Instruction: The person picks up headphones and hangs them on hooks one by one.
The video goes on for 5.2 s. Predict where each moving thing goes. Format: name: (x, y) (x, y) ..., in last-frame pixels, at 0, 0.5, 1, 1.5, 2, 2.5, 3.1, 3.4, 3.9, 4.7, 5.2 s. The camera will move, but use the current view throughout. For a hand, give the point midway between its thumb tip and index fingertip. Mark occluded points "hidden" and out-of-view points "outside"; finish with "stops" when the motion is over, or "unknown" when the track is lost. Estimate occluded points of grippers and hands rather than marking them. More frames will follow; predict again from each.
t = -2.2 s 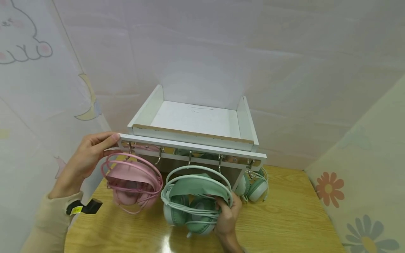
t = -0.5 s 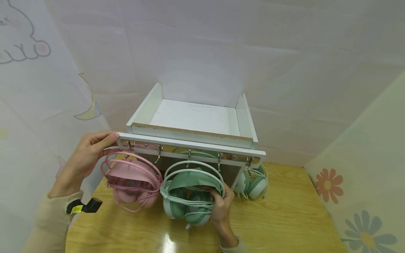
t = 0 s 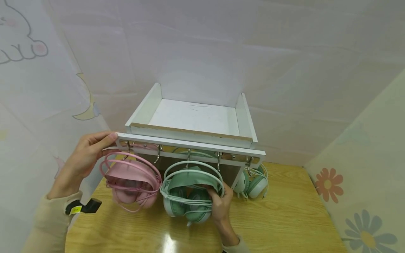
right hand: (210, 184) (211, 187) (212, 181) (216, 180) (219, 181) (225, 187) (238, 188) (244, 189) (253, 186) (262, 180) (267, 176)

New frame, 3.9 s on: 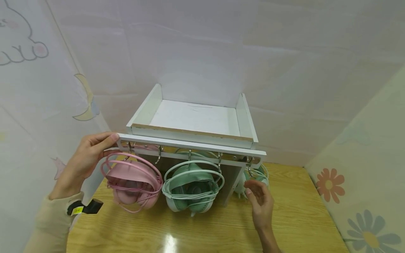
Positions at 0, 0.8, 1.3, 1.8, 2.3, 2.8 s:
right hand: (254, 187) (262, 180) (267, 177) (273, 173) (273, 175) (266, 175)

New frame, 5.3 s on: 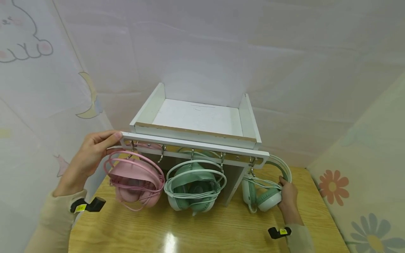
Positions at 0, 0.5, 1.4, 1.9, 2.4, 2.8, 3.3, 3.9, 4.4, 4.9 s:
mint green headphones: (266, 183) (272, 186) (294, 205) (304, 212) (299, 214) (294, 215) (291, 216) (277, 213) (273, 210) (266, 205)
right hand: (286, 177) (292, 179) (319, 199) (332, 203) (329, 200) (326, 201) (323, 213) (311, 216) (303, 212) (297, 207)

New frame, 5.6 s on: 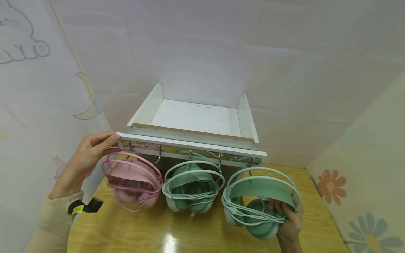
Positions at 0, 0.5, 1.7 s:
mint green headphones: (260, 202) (256, 202) (250, 200)
right hand: (288, 203) (283, 202) (270, 197)

